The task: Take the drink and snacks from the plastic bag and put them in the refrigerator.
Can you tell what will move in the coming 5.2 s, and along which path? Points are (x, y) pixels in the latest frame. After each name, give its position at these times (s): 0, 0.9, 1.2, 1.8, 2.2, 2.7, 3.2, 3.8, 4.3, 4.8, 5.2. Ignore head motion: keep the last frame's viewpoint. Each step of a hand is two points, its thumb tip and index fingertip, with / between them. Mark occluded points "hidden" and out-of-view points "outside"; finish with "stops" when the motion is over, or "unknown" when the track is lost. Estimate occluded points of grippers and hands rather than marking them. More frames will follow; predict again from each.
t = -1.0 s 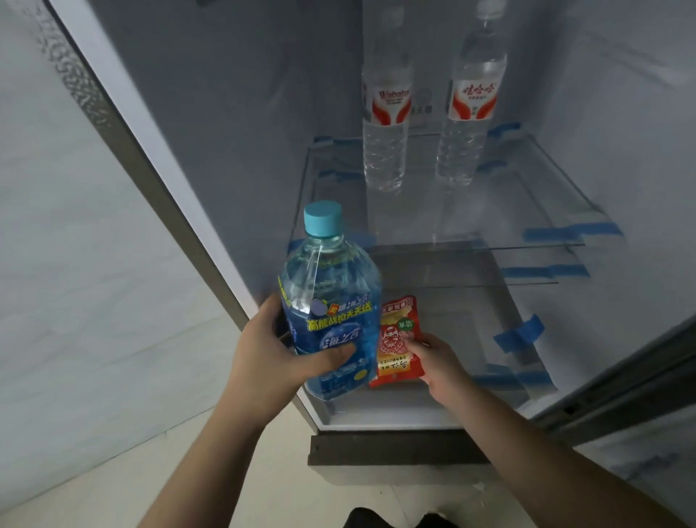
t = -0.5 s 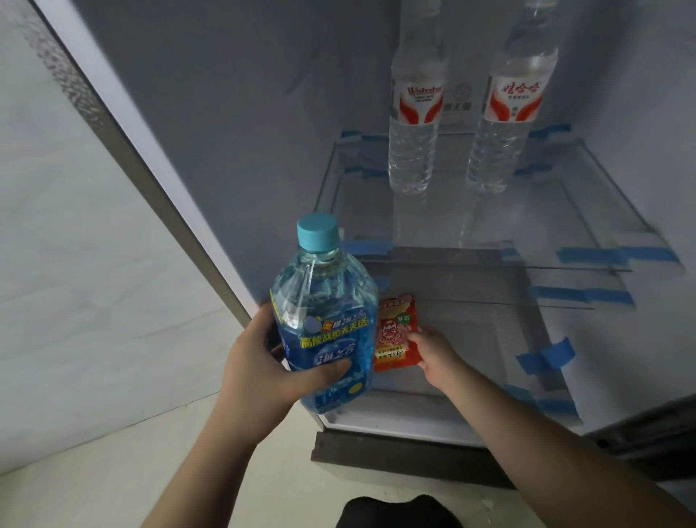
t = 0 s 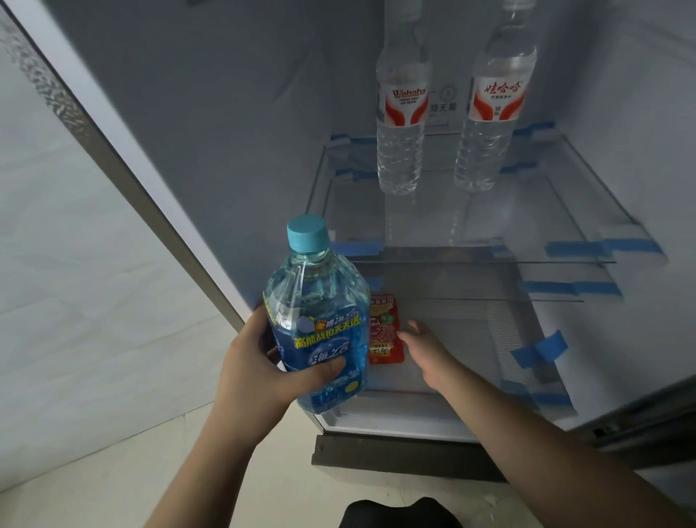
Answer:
blue drink bottle: (319, 319) (405, 283) (464, 247) (449, 176) (435, 170) (439, 160) (440, 153) (438, 138) (435, 143) stops
left hand: (340, 373)/(312, 309) (417, 351)/(391, 277) (471, 331)/(442, 247) (477, 224)/(444, 171) (461, 206)/(427, 161) (465, 192)/(428, 151) (442, 212)/(397, 162) (419, 191)/(404, 162) (410, 210)/(399, 196) (402, 325)/(409, 282) (473, 452)/(483, 383)
right hand: (394, 326)/(406, 319) (456, 347)/(440, 313) (488, 343)/(491, 287) (490, 237)/(491, 196) (474, 218)/(476, 182) (465, 211)/(473, 173) (446, 212)/(472, 169) (450, 196)/(465, 170) (442, 230)/(465, 191) (445, 341)/(471, 294) (495, 459)/(534, 414)

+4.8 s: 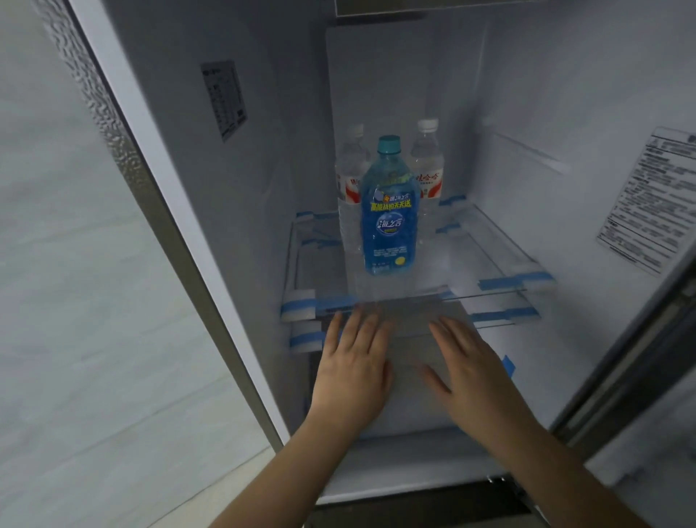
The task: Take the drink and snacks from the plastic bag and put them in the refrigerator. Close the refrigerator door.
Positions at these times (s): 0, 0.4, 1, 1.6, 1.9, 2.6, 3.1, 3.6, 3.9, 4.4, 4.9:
gray refrigerator door: (656, 457) (656, 457) (656, 457) (656, 457) (656, 457) (656, 457) (656, 457) outside outside outside (476, 442)
left hand: (384, 359)/(383, 322) (460, 458)/(456, 396) outside outside outside outside outside unknown
right hand: (421, 365)/(433, 325) (478, 459)/(499, 416) outside outside outside outside outside unknown

